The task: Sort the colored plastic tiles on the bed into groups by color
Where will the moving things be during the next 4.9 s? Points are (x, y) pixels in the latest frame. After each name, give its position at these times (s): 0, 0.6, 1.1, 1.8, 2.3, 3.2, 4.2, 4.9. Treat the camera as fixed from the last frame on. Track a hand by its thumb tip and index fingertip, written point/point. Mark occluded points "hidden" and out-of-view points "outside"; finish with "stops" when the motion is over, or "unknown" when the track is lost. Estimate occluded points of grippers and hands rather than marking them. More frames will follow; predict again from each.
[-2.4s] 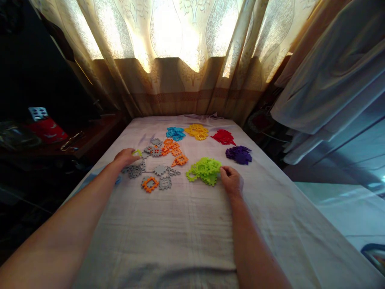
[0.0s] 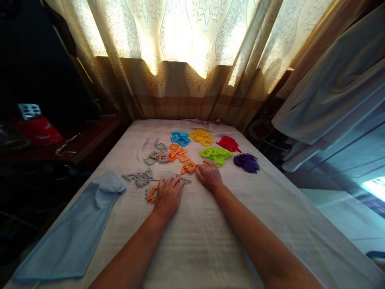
gray triangular tile: (185, 181) (185, 181) (185, 181) (185, 181) (185, 181) (196, 204) (211, 187) (219, 189)
bunch of orange tiles: (177, 153) (176, 154) (172, 159) (181, 167) (176, 172) (182, 171) stops
left hand: (180, 189)/(184, 183) (154, 175)/(153, 171) (155, 176)/(152, 172) (155, 175)/(152, 169) (149, 166)/(141, 162) (155, 191)/(155, 184) (157, 192)/(159, 187) (160, 195)/(162, 188)
right hand: (197, 170)/(196, 167) (183, 154)/(181, 151) (158, 149)/(158, 144) (175, 154)/(176, 152) (181, 166)/(179, 163) (200, 196)/(199, 194) (208, 192)/(211, 188) (192, 202)/(189, 195)

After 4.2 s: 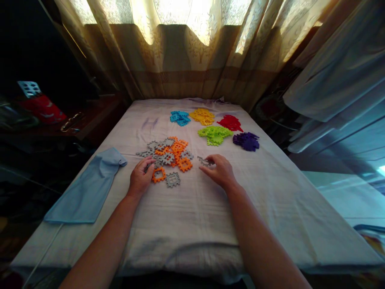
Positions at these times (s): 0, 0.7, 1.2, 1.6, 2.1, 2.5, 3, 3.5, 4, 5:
gray square tile: (173, 180) (173, 180) (176, 178) (213, 155) (216, 158) (214, 159) (211, 160) hidden hidden hidden
gray square frame tile: hidden hidden hidden (152, 164) (151, 166) (150, 168) (170, 174) (203, 156) (214, 161) (213, 159)
solid gray tile: hidden hidden hidden hidden hidden hidden hidden (153, 170) (153, 169) (165, 166)
left hand: (152, 165)/(155, 162) (155, 168)/(158, 162) (154, 168)/(154, 160) (154, 167)/(151, 159) (155, 168)/(152, 158) (146, 164)/(147, 157) (164, 171)/(167, 165) (147, 165)/(149, 160) (149, 173)/(146, 167) (157, 169)/(157, 165)
right hand: (201, 166)/(205, 163) (183, 173)/(181, 168) (173, 188)/(173, 176) (209, 160)/(215, 154) (212, 159)/(217, 155) (204, 161)/(201, 157) (177, 173)/(176, 167) (208, 157)/(208, 156) (221, 160)/(219, 159) (191, 167)/(188, 163)

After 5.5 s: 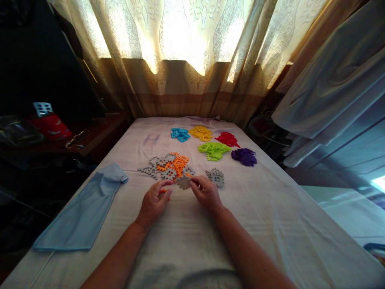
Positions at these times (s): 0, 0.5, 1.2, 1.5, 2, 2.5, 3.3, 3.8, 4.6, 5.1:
solid gray tile: (183, 183) (219, 172) (221, 174) (220, 173) (221, 173) (221, 173) hidden hidden hidden hidden
gray perforated tile: (169, 174) (169, 174) (169, 174) (169, 174) (169, 174) (170, 175) (171, 175) (189, 184) (212, 176) hidden
left hand: (170, 190)/(170, 184) (169, 197)/(173, 189) (158, 194)/(170, 192) (156, 196)/(169, 192) (159, 194)/(169, 192) (173, 181)/(165, 173) (170, 181)/(168, 173) (185, 193)/(185, 177) (185, 196)/(184, 185) (179, 200)/(181, 193)
right hand: (192, 182)/(189, 182) (227, 172)/(224, 171) (230, 174)/(227, 174) (229, 175)/(226, 175) (228, 175)/(226, 175) (228, 174)/(226, 174) (213, 175)/(209, 173) (194, 183)/(191, 176) (213, 176)/(211, 170) (189, 174)/(192, 170)

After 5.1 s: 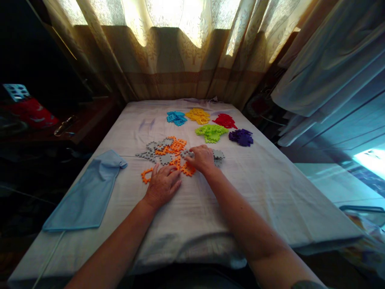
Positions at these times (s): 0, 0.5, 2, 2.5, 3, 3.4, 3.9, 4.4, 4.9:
gray open tile: (188, 154) (192, 148) hidden hidden hidden hidden hidden hidden hidden
solid gray tile: (166, 159) (166, 159) (163, 160) (184, 148) (224, 152) (222, 154) (223, 154) hidden hidden
left hand: (179, 181)/(180, 174) (179, 180)/(180, 172) (155, 167)/(158, 161) (163, 169)/(161, 157) (188, 185)/(191, 171) (187, 181)/(187, 168) (180, 169)/(181, 163) (155, 160)/(148, 156) (153, 156)/(149, 151)
right hand: (187, 157)/(190, 153) (192, 153)/(195, 149) (162, 164)/(168, 158) (185, 155)/(188, 147) (225, 155)/(228, 154) (225, 154)/(227, 153) (228, 154)/(227, 152) stops

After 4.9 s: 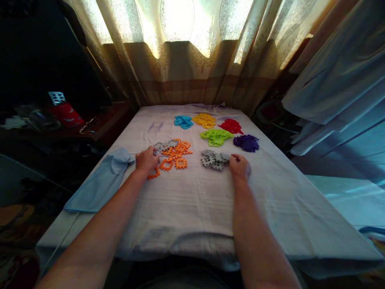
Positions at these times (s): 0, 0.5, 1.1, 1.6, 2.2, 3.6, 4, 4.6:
gray triangular tile: (155, 153) (203, 158) (202, 161) hidden hidden hidden hidden hidden
gray triangular tile: hidden (150, 153) (150, 153) (150, 153) (158, 148) (216, 150) hidden hidden
left hand: (158, 155)/(155, 151) (198, 157)/(199, 155) (188, 159)/(190, 156) (153, 155)/(148, 153) (156, 149)/(154, 151) (218, 155)/(215, 149) (192, 149)/(193, 147) (166, 149)/(160, 146)

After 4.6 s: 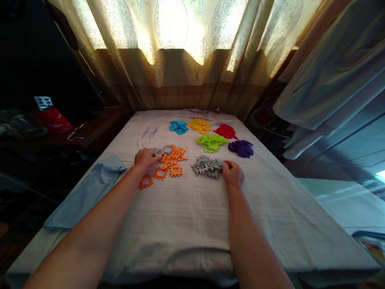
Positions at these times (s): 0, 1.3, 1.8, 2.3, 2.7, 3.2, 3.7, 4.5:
gray perforated tile: (156, 153) (202, 162) hidden hidden hidden hidden hidden hidden
gray square tile: (167, 149) (167, 149) (167, 149) (168, 149) (169, 148) (211, 157) (217, 162) (218, 163)
left hand: (160, 156)/(155, 153) (206, 170)/(201, 160) (176, 155)/(171, 149) (168, 153)/(165, 149) (167, 152)/(166, 151) (205, 162)/(204, 160) (200, 159)/(199, 157) (153, 154)/(149, 151)

